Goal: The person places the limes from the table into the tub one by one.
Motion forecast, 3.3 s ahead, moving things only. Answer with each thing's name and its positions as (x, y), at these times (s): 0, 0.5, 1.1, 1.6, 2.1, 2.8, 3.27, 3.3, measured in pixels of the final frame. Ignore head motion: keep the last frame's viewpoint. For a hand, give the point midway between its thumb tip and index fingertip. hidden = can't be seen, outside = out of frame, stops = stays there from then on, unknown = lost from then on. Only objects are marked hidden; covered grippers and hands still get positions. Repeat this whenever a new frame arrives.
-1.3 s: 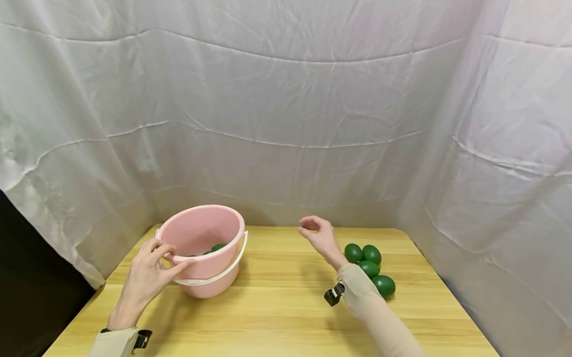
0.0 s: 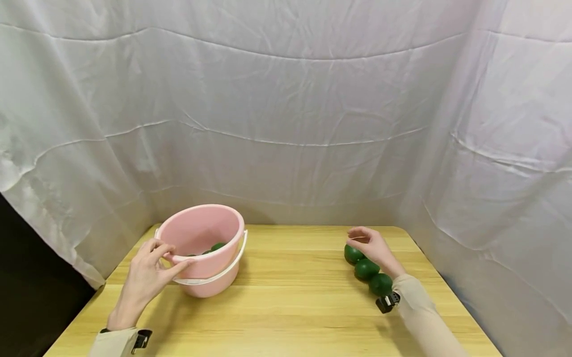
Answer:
green lime: (381, 285) (381, 285) (381, 285) (380, 290) (389, 285) (398, 266) (400, 260) (400, 260)
right hand: (349, 236) (365, 247) (380, 278) (379, 287) (384, 284) (390, 268) (390, 259) (390, 259)

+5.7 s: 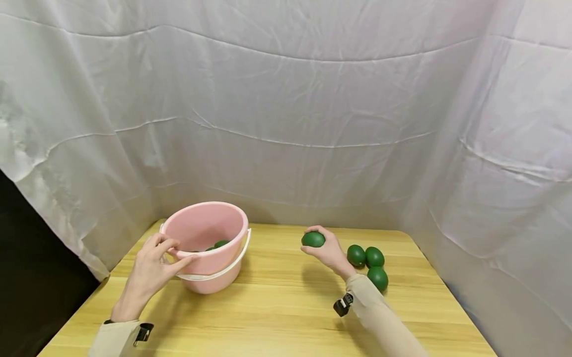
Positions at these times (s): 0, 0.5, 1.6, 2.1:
green lime: (313, 240) (294, 237) (266, 225) (252, 223)
right hand: (305, 239) (285, 237) (257, 226) (243, 225)

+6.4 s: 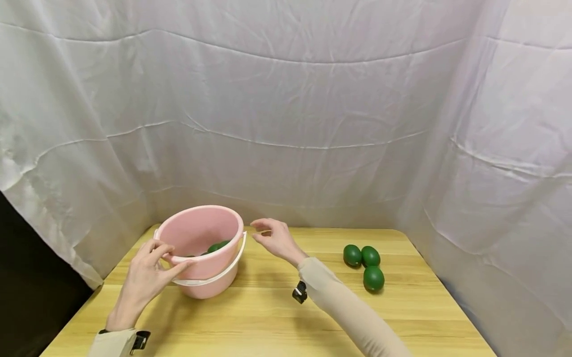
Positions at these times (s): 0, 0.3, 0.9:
right hand: (254, 229) (267, 236) (303, 240)

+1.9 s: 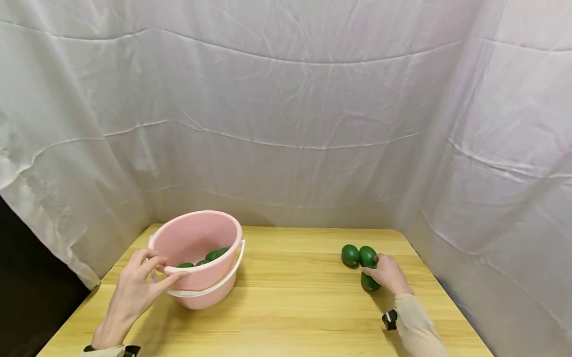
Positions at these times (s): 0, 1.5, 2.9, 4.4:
green lime: (371, 280) (359, 268) (269, 232) (228, 216)
right hand: (369, 265) (351, 268) (259, 234) (224, 218)

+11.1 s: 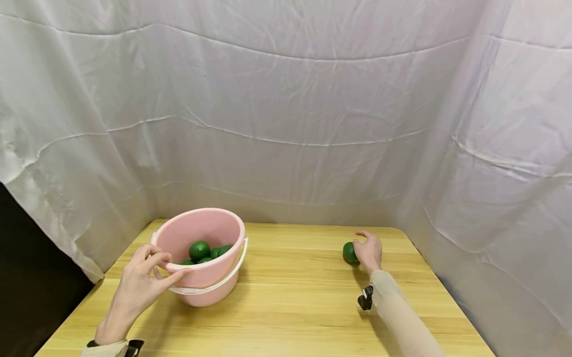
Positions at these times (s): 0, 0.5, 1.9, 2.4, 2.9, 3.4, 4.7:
green lime: (369, 252) (368, 251) (375, 243) (361, 235) (351, 232) (334, 230) (273, 229)
right hand: (357, 235) (366, 244) (372, 241) (355, 232) (346, 228) (328, 228) (265, 230)

